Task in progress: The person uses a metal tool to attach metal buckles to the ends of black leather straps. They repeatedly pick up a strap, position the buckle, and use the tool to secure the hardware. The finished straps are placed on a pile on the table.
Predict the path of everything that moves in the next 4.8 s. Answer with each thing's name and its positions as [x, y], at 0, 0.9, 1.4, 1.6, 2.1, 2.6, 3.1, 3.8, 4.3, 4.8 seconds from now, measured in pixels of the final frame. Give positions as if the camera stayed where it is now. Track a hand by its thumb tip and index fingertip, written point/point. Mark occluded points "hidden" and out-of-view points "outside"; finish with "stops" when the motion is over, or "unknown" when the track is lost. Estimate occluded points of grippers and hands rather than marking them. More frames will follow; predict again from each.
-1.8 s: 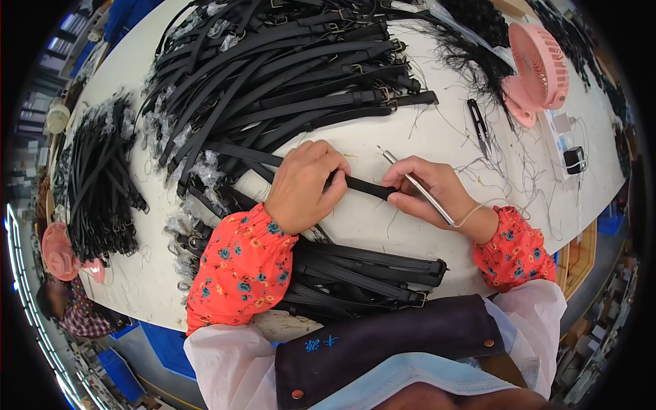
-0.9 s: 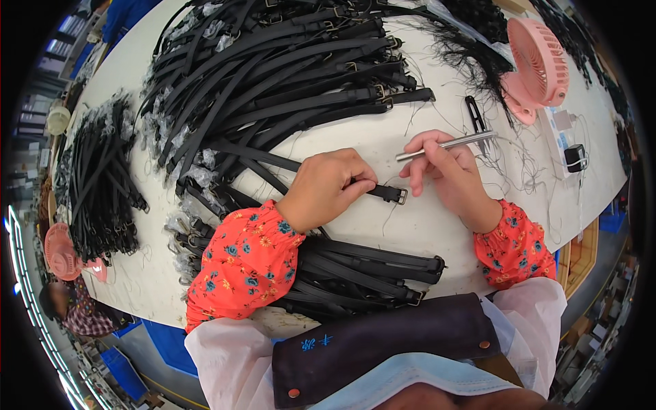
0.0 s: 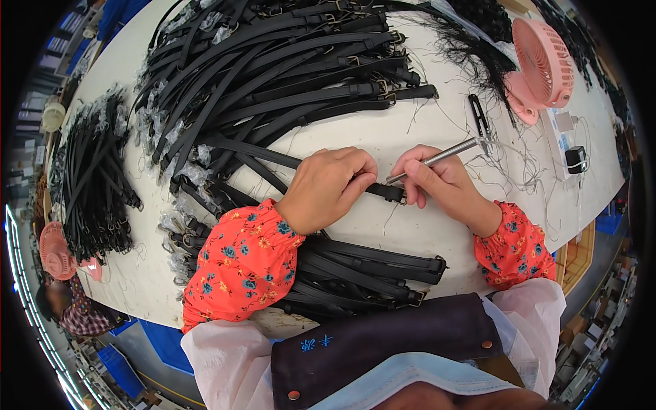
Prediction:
silver pen-shaped metal tool: [434, 159] [435, 160] [431, 161] [430, 162] [429, 162] [429, 163] [429, 163] [428, 179] [410, 181] [410, 183]
left hand: [369, 177]/[366, 175] [363, 191]/[367, 185] stops
right hand: [408, 161]/[395, 177] [414, 161]/[398, 175] [407, 165]/[396, 179] [406, 166]/[395, 180] [406, 166]/[395, 181] [406, 165]/[395, 183] [405, 166]/[394, 183] [407, 180]/[388, 174] [392, 193]/[384, 169] [392, 187]/[383, 166]

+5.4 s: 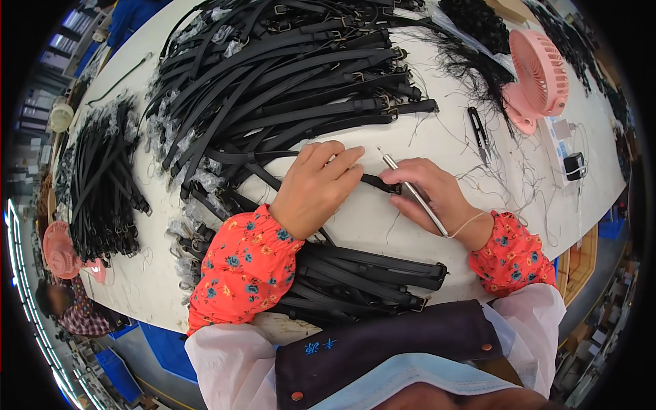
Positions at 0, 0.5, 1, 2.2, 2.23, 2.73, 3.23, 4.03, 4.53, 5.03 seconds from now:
silver pen-shaped metal tool: [414, 193] [417, 194] [437, 167] [428, 181] [429, 180] [430, 176] [450, 162] [447, 166] [413, 198] [419, 189]
black leather strap with buckle: [293, 154] [299, 173] [306, 170] [304, 170] [304, 170] [304, 170] [302, 169] [281, 181] stops
black leather strap with buckle: [299, 128] [299, 128] [299, 128] [299, 128] [299, 128] [299, 128] [299, 128] [298, 140] [298, 160] [295, 175]
left hand: [347, 180]/[363, 168] [368, 206]/[366, 197] [380, 201]/[378, 193] [371, 194]/[367, 192] [371, 194]/[368, 192] [371, 195]/[367, 192] [371, 203]/[373, 196] [350, 174]/[355, 158] [367, 200]/[364, 195] [361, 195]/[360, 186]
right hand: [396, 197]/[390, 179] [397, 195]/[393, 181] [421, 160]/[406, 145] [404, 185]/[394, 203] [405, 184]/[395, 203] [406, 179]/[396, 196] [431, 158]/[410, 161] [430, 158]/[411, 148] [390, 220]/[389, 193] [400, 194]/[395, 180]

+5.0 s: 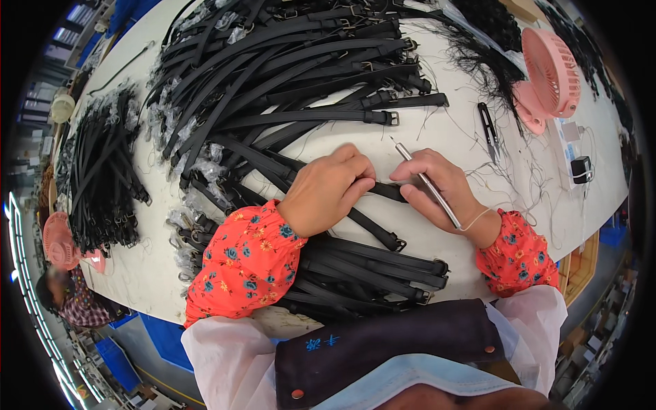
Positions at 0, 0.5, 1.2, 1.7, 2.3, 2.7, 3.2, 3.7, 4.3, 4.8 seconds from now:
silver pen-shaped metal tool: [427, 184] [451, 161] [444, 163] [442, 165] [446, 167] [442, 167] stops
right hand: [407, 188]/[403, 174] [435, 160]/[414, 156] [424, 162]/[408, 173] [422, 164]/[405, 174] [427, 166]/[409, 174] [423, 167]/[406, 176] [423, 166]/[407, 176] [422, 167]/[407, 178] stops

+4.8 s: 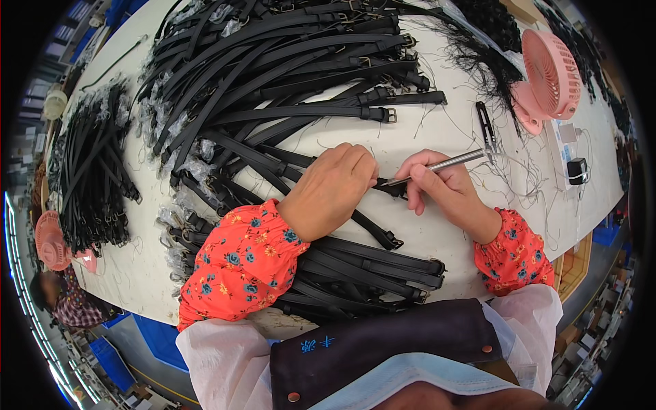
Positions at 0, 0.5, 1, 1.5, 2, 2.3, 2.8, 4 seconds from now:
silver pen-shaped metal tool: [436, 167] [435, 168] [425, 179] [417, 184] [422, 187] [426, 186] [449, 149] [435, 171]
black leather strap with buckle: [302, 160] [302, 160] [298, 157] [296, 156] [287, 153] [300, 160] stops
left hand: [366, 183]/[367, 175] [365, 181]/[367, 174] [330, 121]/[328, 125] [202, 80]/[200, 83] [359, 172]/[367, 158] [359, 198]/[363, 190] [375, 199]/[378, 190] [368, 212]/[366, 207]
right hand: [414, 166]/[399, 178] [413, 166]/[399, 178] [406, 182]/[398, 166] [405, 186]/[396, 170] [402, 185]/[400, 173] [404, 186]/[399, 170] [441, 141]/[414, 151] [413, 171]/[398, 186]

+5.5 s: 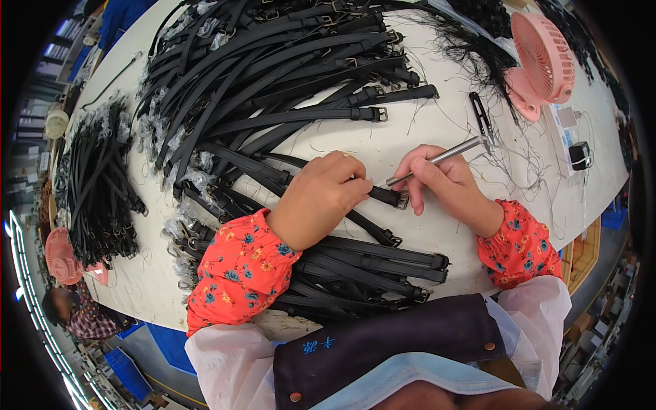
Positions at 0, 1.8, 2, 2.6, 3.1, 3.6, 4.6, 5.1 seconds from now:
silver pen-shaped metal tool: [433, 162] [427, 167] [426, 167] [445, 151] [445, 156] [441, 153] [418, 178] [432, 161]
black leather strap with buckle: [297, 162] [299, 161] [299, 161] [281, 180] stops
black leather strap with buckle: [292, 116] [292, 116] [292, 116] [292, 116] [281, 156] [292, 165] [292, 168] [288, 169]
right hand: [416, 159]/[399, 177] [405, 168]/[395, 189] [405, 169]/[394, 188] [427, 143]/[406, 149] [425, 155]/[404, 147] [423, 151]/[400, 144] [397, 184]/[392, 161] [412, 161]/[395, 171]

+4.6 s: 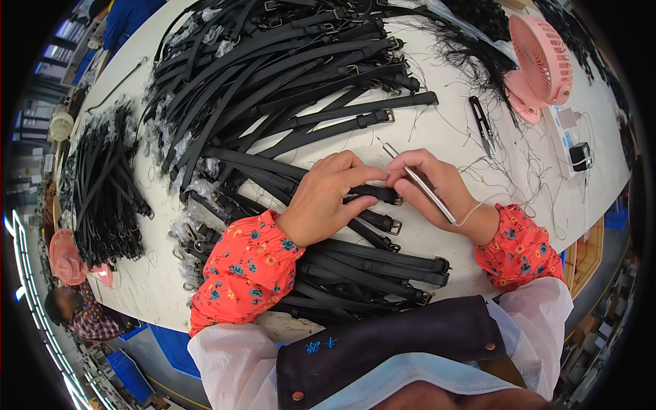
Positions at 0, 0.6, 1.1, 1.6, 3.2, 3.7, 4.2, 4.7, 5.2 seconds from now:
silver pen-shaped metal tool: [419, 182] [432, 165] [430, 167] [429, 170] [428, 170] [428, 171] [424, 173] stops
black leather strap with buckle: [296, 173] [292, 175] [292, 173] [293, 173] [291, 174] [266, 168] [273, 171] [272, 164] [276, 166]
left hand: [371, 204]/[382, 180] [362, 191]/[362, 185] [361, 194]/[360, 189] [361, 195]/[360, 191] [361, 188]/[363, 176] [378, 183]/[373, 174] [377, 180]/[374, 173] [378, 192]/[374, 174] [379, 194]/[376, 177]
right hand: [398, 188]/[393, 166] [413, 165]/[396, 175] unknown

